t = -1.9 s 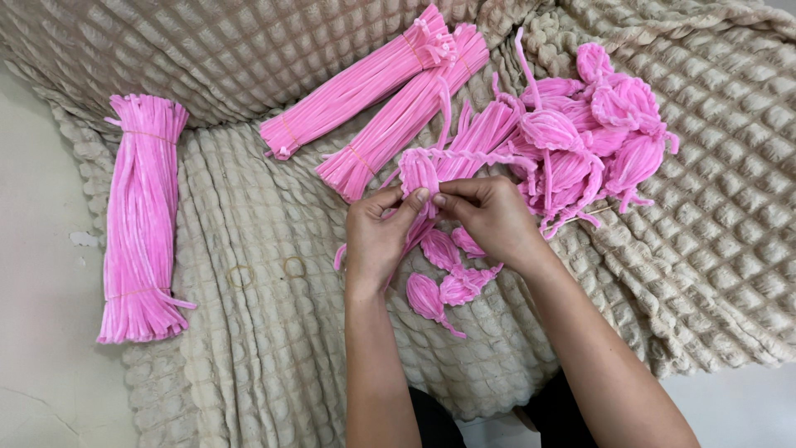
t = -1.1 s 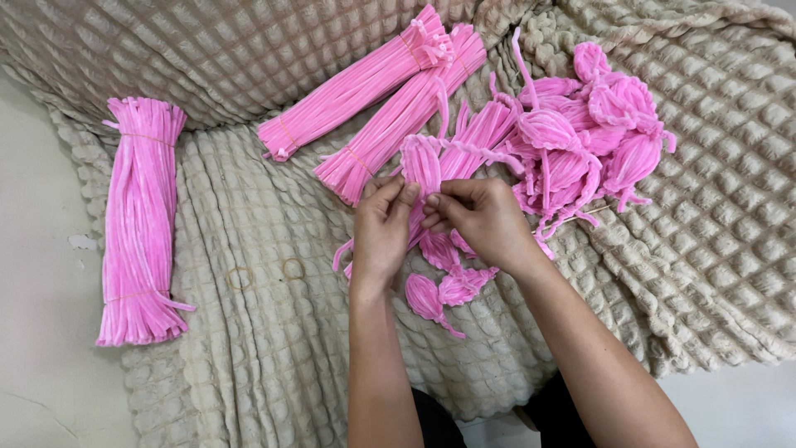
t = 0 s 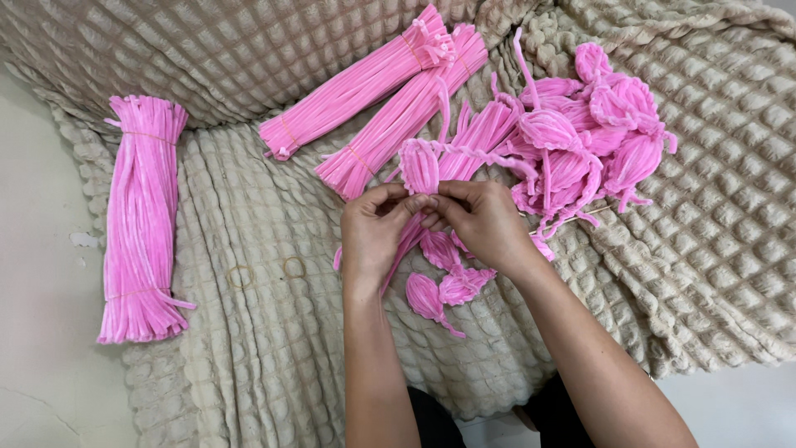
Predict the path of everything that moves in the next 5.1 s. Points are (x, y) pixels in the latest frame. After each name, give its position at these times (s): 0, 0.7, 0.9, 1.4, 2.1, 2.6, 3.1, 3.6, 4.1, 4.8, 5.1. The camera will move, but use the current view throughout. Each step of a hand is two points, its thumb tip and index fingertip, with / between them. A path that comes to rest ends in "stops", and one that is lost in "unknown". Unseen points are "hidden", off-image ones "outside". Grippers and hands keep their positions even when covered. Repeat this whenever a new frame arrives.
pink pipe-cleaner petal: (419, 168) (415, 164) (414, 161) (401, 160) (406, 159) (396, 158) (379, 154) (419, 164) (429, 173) (406, 159) (404, 159)
left hand: (428, 196)/(419, 192) (442, 188)/(438, 188) (436, 185)/(433, 188) (422, 183)/(424, 183) (430, 179)/(433, 185) (423, 177)/(424, 183) (399, 172)/(402, 178) (434, 190)/(437, 188) (447, 200)/(452, 201) (430, 178)/(434, 185) (425, 179)/(429, 185)
right hand: (428, 200)/(418, 204) (449, 205)/(428, 202) (441, 207)/(422, 200) (451, 203)/(445, 188) (437, 186)/(433, 167) (428, 197)/(419, 182) (435, 217)/(409, 183) (454, 159)/(446, 136) (470, 150)/(465, 141) (430, 183)/(433, 173) (428, 187)/(429, 179)

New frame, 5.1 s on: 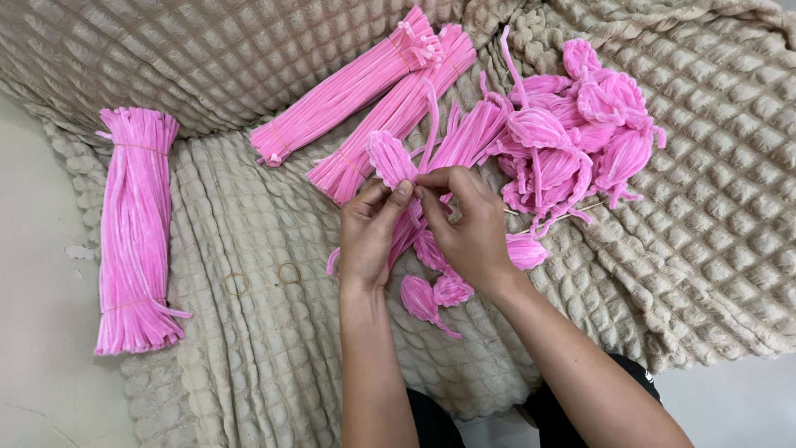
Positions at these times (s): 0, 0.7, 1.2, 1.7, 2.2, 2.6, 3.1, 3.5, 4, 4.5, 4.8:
pink pipe-cleaner petal: (392, 162) (391, 163) (404, 162) (386, 183) (385, 185) (383, 187) (386, 189) (378, 197) (391, 213) (391, 214) (396, 219)
left hand: (414, 182)/(418, 187) (414, 180)/(417, 183) (428, 175)/(438, 180) (414, 179)/(414, 168) (424, 176)/(411, 167) (421, 180)/(408, 168) (422, 182)/(410, 171) (390, 200)/(399, 170) (393, 215)/(391, 223) (384, 219)/(379, 230) (383, 230)/(384, 238)
right hand: (417, 190)/(417, 181) (406, 213)/(415, 191) (425, 193)/(430, 185) (417, 198)/(422, 194) (419, 190)/(425, 188) (416, 194)/(419, 170) (421, 197)/(429, 192) (405, 205)/(414, 202) (401, 211)/(404, 215) (409, 210)/(398, 205) (413, 212)/(410, 207)

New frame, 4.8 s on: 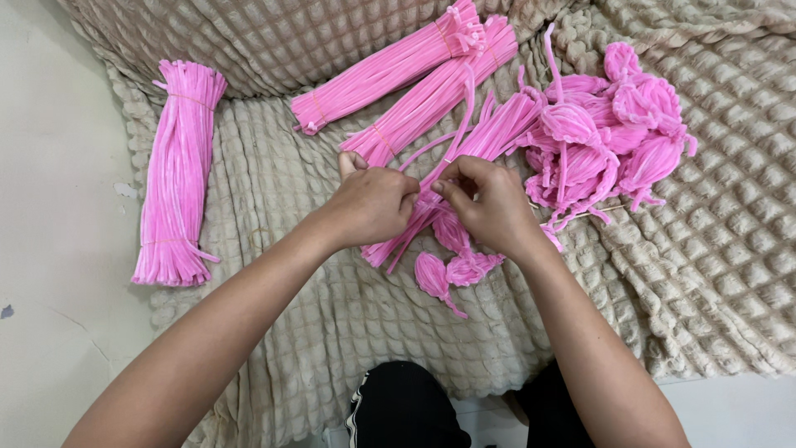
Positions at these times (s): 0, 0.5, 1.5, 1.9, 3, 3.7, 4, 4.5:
pink pipe-cleaner petal: (423, 195) (423, 171) hidden hidden (461, 177) (456, 215) (443, 194) (450, 162)
left hand: (410, 204)/(409, 213) (412, 171)/(409, 186) (405, 235)/(398, 235) (423, 190)/(426, 180) (449, 188)/(445, 186) (454, 210)/(435, 232) (463, 174)/(459, 191) (427, 141)/(444, 146)
right hand: (440, 190)/(438, 185) (420, 196)/(421, 198) (417, 224)/(422, 226) (441, 185)/(453, 201) (459, 181)/(470, 188) (464, 212)/(458, 197) (474, 171)/(481, 176) (470, 169)/(472, 156)

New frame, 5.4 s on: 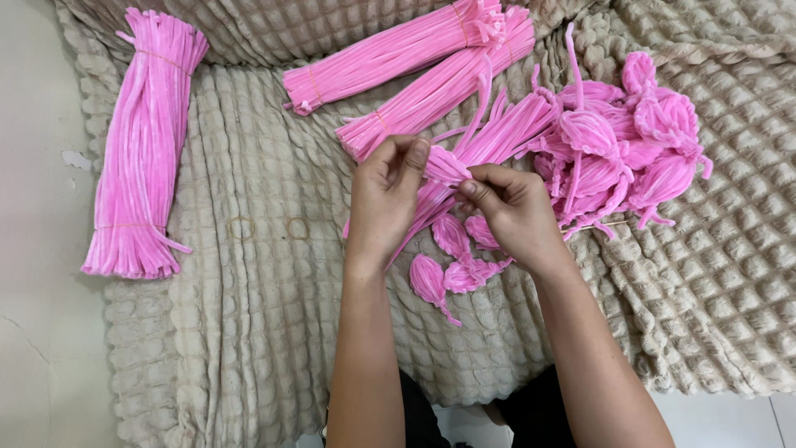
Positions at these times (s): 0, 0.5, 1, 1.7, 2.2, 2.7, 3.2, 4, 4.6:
pink pipe-cleaner petal: (445, 165) (442, 165) (445, 165) (458, 167) (454, 165) (454, 167) (467, 129) (478, 153) (481, 154)
left hand: (427, 141)/(434, 141) (411, 137)/(430, 169) (420, 135)/(435, 164) (430, 138)/(445, 166) (440, 136)/(456, 164) (440, 138)/(463, 156) (482, 150)/(478, 145) (478, 163)/(488, 156) (491, 175)/(494, 166)
right hand: (459, 183)/(450, 180) (460, 181)/(452, 183) (468, 177)/(462, 180) (479, 168)/(473, 166) (468, 171)/(461, 167) (467, 176)/(461, 171) (461, 174)/(461, 155) (497, 176)/(490, 171) (492, 170)/(493, 172)

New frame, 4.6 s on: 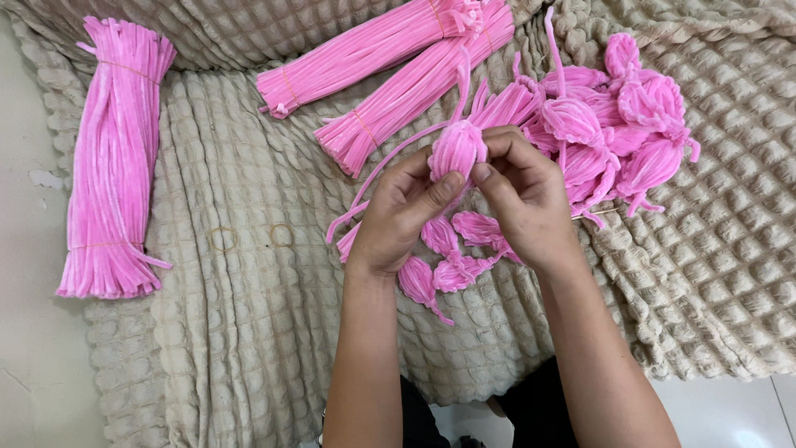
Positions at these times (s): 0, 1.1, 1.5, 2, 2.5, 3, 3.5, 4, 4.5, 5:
pink pipe-cleaner petal: (458, 152) (467, 153) (466, 150) (462, 146) (466, 151) (469, 147) (460, 158) (464, 156) (465, 156) (474, 164)
left hand: (467, 174)/(470, 164) (468, 181)/(455, 171) (468, 176)/(454, 172) (466, 176)/(447, 166) (469, 184)/(445, 170) (466, 171)/(459, 172) (458, 170)/(456, 170) (459, 171)/(453, 176) (462, 170)/(456, 174) (465, 175)/(460, 174)
right hand: (471, 167)/(472, 170) (478, 168)/(461, 158) (485, 162)/(471, 159) (472, 165)/(472, 154) (470, 160)/(468, 159) (478, 156)/(468, 161) (475, 170)/(458, 162) (459, 169)/(461, 170) (464, 165)/(464, 164) (468, 183)/(462, 169)

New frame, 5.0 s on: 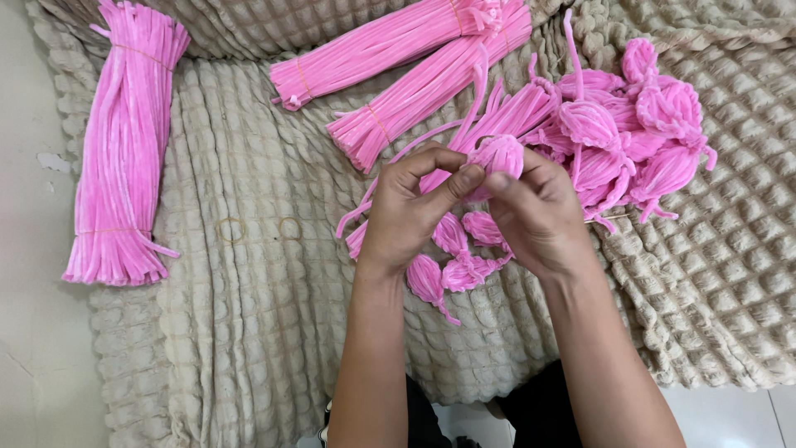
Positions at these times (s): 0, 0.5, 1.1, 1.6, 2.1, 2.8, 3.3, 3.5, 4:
left hand: (488, 173)/(482, 171) (483, 158)/(485, 164) (482, 171)/(474, 162) (483, 167)/(478, 132) (488, 183)/(477, 133) (480, 180)/(448, 137) (479, 177)/(444, 136) (479, 178)/(452, 134) (489, 187)/(481, 176)
right hand: (488, 181)/(482, 166) (478, 168)/(479, 162) (484, 175)/(490, 171) (495, 176)/(486, 162) (494, 176)/(480, 157) (500, 180)/(482, 164) (490, 177)/(479, 165) (491, 179)/(481, 171) (530, 126)/(482, 141)

